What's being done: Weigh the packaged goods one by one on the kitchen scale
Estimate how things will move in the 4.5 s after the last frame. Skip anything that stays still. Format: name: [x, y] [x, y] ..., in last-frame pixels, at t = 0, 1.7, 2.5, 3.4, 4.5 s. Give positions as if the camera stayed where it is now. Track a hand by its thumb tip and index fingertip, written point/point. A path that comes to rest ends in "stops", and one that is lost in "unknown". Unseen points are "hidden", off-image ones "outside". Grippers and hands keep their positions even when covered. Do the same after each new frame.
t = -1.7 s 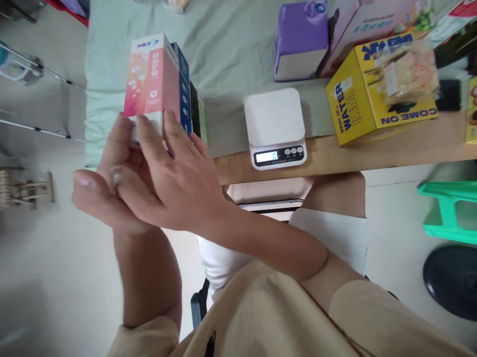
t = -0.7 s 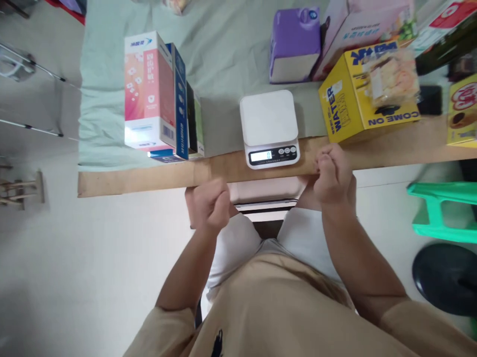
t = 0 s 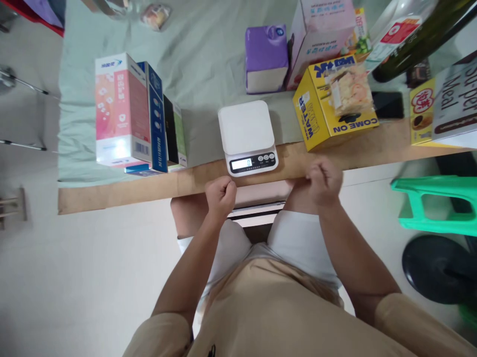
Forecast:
small clear-wrapped snack: [350, 91] [245, 122] [249, 125] [249, 125] [240, 137]
right hand: [313, 166]/[312, 173] [248, 143]/[246, 122] [279, 144]/[289, 165] [275, 146]/[284, 164] [285, 145]/[293, 165]

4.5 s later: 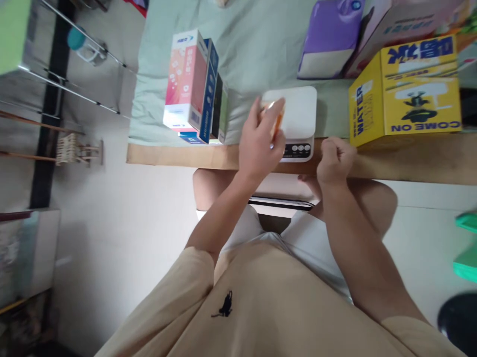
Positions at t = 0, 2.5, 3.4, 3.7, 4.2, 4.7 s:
small clear-wrapped snack: [277, 119] [179, 146] stops
yellow COME ON box: [408, 89] [287, 82] [291, 84] [291, 84] [291, 84] [289, 80]
left hand: [274, 133]/[276, 106] [257, 126]/[253, 96] [236, 140]/[224, 157] [240, 140]/[227, 157] [236, 135]/[235, 153] [275, 137]/[278, 98]
right hand: [322, 135]/[325, 158] [288, 144]/[312, 99] [339, 131]/[341, 151] [338, 127]/[340, 151] [343, 131]/[335, 145] [287, 122]/[287, 92]

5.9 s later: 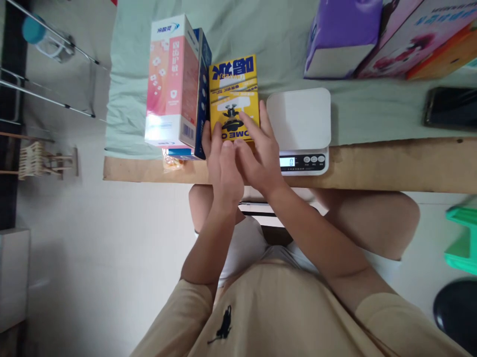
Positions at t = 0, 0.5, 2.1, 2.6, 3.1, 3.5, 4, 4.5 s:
purple tissue pack: [343, 34] [343, 34] [346, 23] outside [314, 86] [307, 98] stops
right hand: [231, 140]/[233, 112] [235, 149]/[230, 123] unknown

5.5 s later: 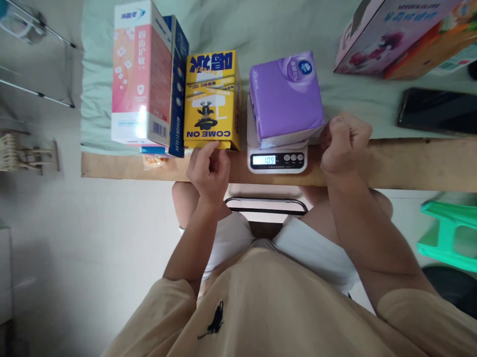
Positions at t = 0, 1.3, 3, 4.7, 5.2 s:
purple tissue pack: [286, 99] [285, 98] [197, 71] [191, 66] [191, 66]
pink WOODEN GLASS box: [388, 36] [388, 36] [388, 36] [391, 30] [358, 43]
left hand: [219, 151]/[218, 145] [273, 167]/[261, 129] [98, 126]/[87, 101] outside/[368, 20] unknown
right hand: [332, 118]/[326, 144] [324, 131]/[327, 106] [222, 142]/[220, 90] [398, 32]/outside unknown

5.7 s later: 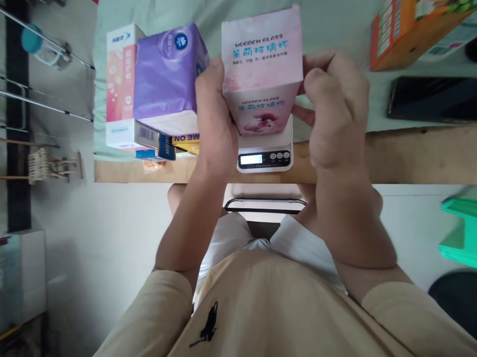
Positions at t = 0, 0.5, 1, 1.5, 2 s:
right hand: [304, 77]/[295, 85] [297, 81]/[292, 87] [332, 72]/[325, 67] [338, 89]/[331, 124] [322, 87]/[322, 125]

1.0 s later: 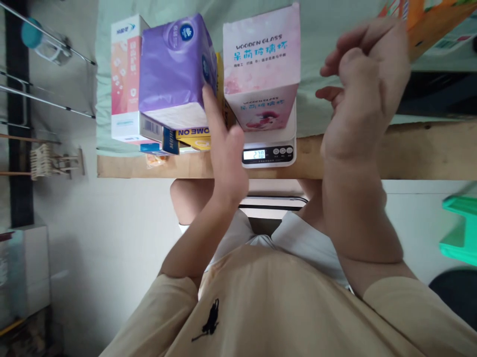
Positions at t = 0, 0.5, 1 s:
right hand: [341, 61]/[333, 56] [345, 80]/[336, 117] [328, 80]/[327, 119]

